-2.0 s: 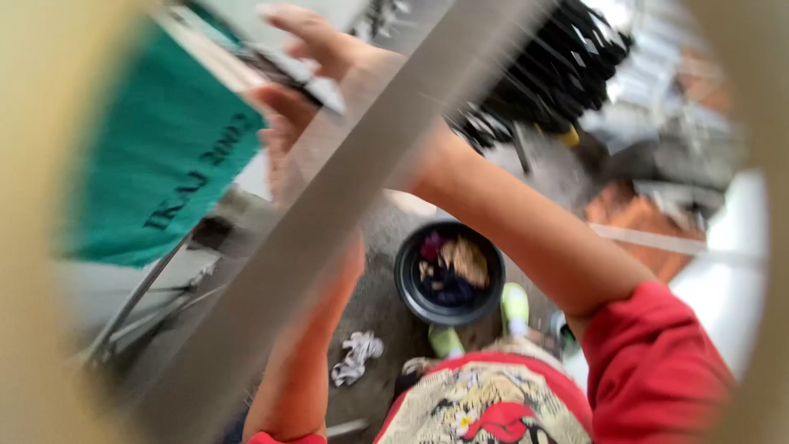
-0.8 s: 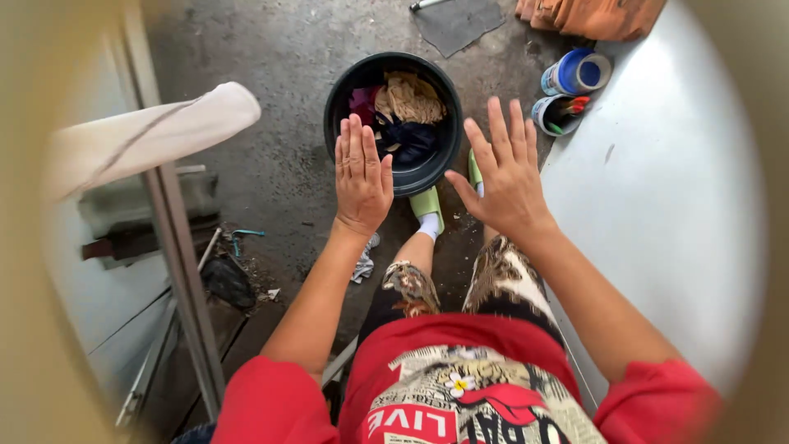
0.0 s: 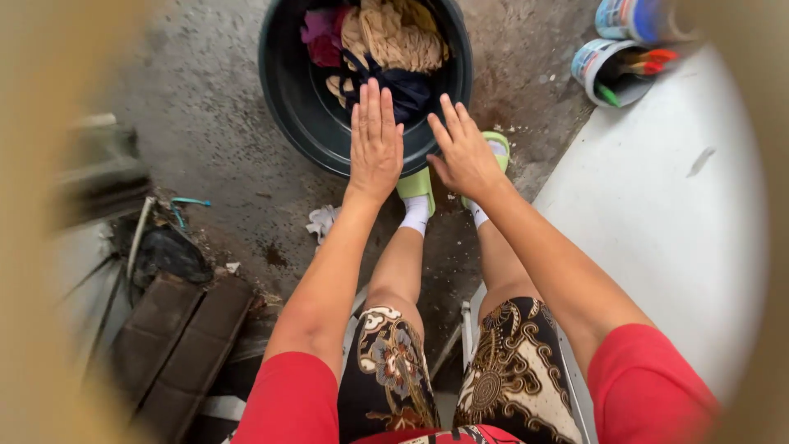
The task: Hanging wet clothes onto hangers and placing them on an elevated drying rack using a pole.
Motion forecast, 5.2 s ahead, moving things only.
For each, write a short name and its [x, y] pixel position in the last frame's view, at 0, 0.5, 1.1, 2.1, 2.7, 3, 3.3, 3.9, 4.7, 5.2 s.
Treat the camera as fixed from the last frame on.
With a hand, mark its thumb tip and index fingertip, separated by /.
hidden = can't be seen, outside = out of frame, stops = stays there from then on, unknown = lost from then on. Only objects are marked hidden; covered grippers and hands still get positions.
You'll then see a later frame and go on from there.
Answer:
beige shirt: [392, 37] [392, 37] [410, 13] [407, 79] [415, 227] [378, 201] [354, 214] [287, 271] [339, 299] [320, 316]
left hand: [399, 124]/[382, 89] [395, 109]/[376, 71] [393, 104]/[374, 66] [364, 189]/[364, 170] [402, 301]/[393, 265] [384, 264]/[397, 258] [306, 224]/[316, 221] [348, 252]/[327, 213] [374, 268]/[391, 254] [384, 146]/[359, 156]
right hand: [430, 161]/[431, 116] [428, 129]/[434, 104] [440, 76]/[452, 58] [405, 246]/[390, 236] [384, 182]/[389, 155] [395, 212]/[378, 186] [379, 225]/[362, 229] [434, 222]/[413, 216] [395, 229]/[381, 205] [399, 254]/[380, 245]

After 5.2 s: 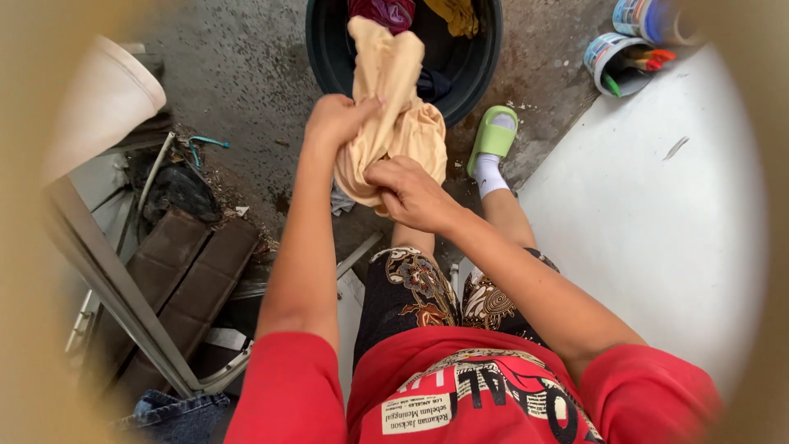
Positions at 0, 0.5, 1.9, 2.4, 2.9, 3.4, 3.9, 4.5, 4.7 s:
beige shirt: [392, 123] [377, 101] [404, 97] [407, 156] [405, 256] [353, 338] [319, 331] outside [446, 437]
left hand: [380, 98]/[353, 107] [339, 105]/[337, 64] [304, 166]/[300, 150] [377, 218]/[339, 192] [384, 316]/[376, 302] outside/[269, 423] [155, 339]/[129, 309] outside [406, 352]/[409, 293]
right hand: [388, 192]/[373, 181] [411, 186]/[397, 178] [441, 163]/[433, 142] [391, 238]/[375, 230] [453, 320]/[491, 284] [423, 285]/[414, 277] [435, 360]/[453, 317] outside outside

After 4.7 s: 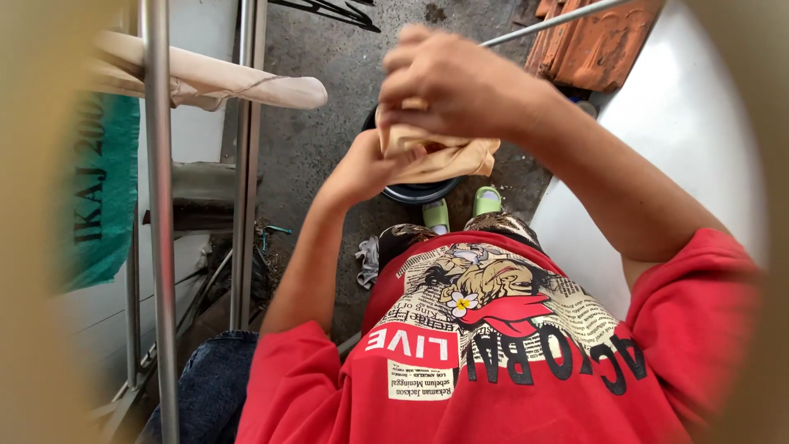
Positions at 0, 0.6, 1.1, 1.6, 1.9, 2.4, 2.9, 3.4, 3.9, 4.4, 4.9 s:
beige shirt: [438, 155] [403, 160] [405, 137] [394, 136] [409, 129] [388, 135] [377, 142] [380, 133] [389, 144] [425, 155] [424, 174]
left hand: [421, 153]/[422, 148] [403, 161]/[422, 143] [332, 128]/[348, 90] [307, 117]/[322, 84] [320, 144]/[305, 97] [287, 150]/[266, 101] [306, 171]/[286, 111] [281, 139]/[250, 83] [336, 152]/[313, 102] [395, 180]/[389, 149] [420, 190]/[414, 155]
right hand: [399, 136]/[400, 123] [446, 164]/[446, 161] [553, 102]/[541, 102] [531, 115]/[526, 110] [580, 85]/[549, 85] [565, 100]/[540, 119] [557, 107]/[532, 113] [563, 87]/[541, 91] [473, 154]/[466, 151] [492, 147]/[467, 154] [447, 159]/[424, 169]

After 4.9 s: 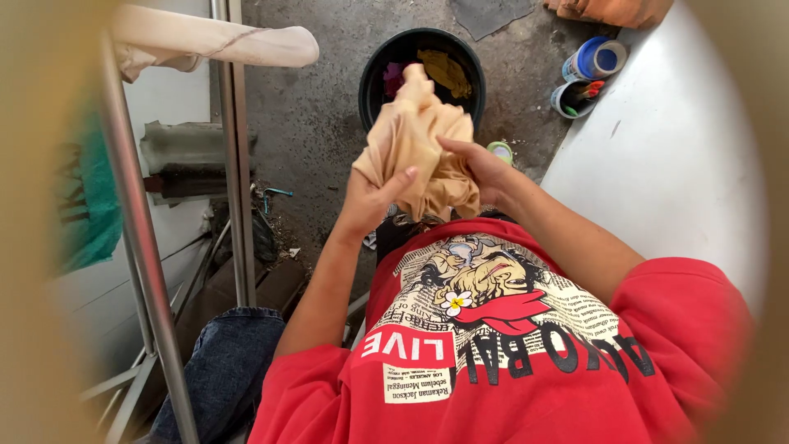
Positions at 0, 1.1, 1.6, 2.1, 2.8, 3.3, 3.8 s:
beige shirt: [417, 150] [398, 121] [384, 110] [361, 55] [375, 41] [371, 25] [365, 18]
left hand: [412, 170]/[404, 131] [409, 150]/[381, 109] [359, 135]/[333, 90] [317, 79]/[303, 22] [363, 76]/[346, 53] [362, 62]/[349, 48] [361, 51]/[346, 36]
right hand: [442, 131]/[417, 143] [375, 131]/[375, 131] [414, 152]/[405, 122] [432, 99]/[422, 76] outside outside outside

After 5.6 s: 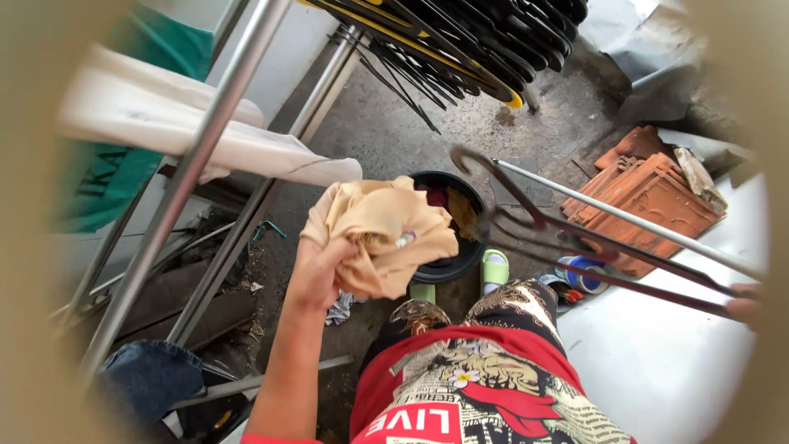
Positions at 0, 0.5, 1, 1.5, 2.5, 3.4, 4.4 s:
beige shirt: [382, 232] [366, 247] [366, 254] [355, 268] [431, 336] [422, 273] [406, 272]
black plastic hanger: hidden [559, 278] [529, 326] [480, 311] [509, 282] [492, 239] [463, 214]
left hand: [350, 245]/[342, 183] [342, 254]/[330, 186] [338, 255]/[329, 183] [349, 277]/[337, 194] [446, 382]/[400, 333] [404, 294]/[356, 288] [382, 281]/[350, 281]

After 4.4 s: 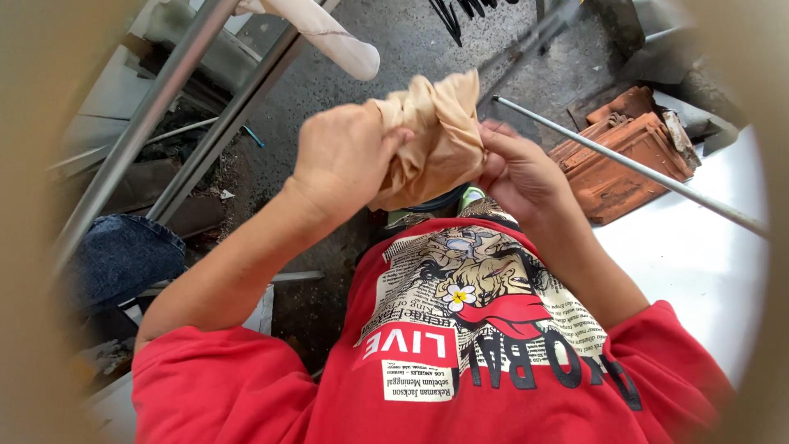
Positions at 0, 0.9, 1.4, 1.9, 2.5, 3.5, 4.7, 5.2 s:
beige shirt: [432, 138] [487, 114] [482, 103] [506, 109] [513, 108] [468, 129] [507, 85] [495, 83]
left hand: [410, 135]/[373, 137] [419, 132]/[375, 134] [402, 134]/[364, 136] [398, 150]/[362, 147] [420, 160]/[393, 164] [409, 165]/[402, 163] unknown
right hand: [485, 127]/[474, 122] [604, 77]/[573, 58] [578, 74]/[543, 63] [650, 54]/[610, 42] [634, 59]/[613, 54] [506, 117]/[517, 123] [543, 114]/[526, 103] [511, 131]/[500, 136]

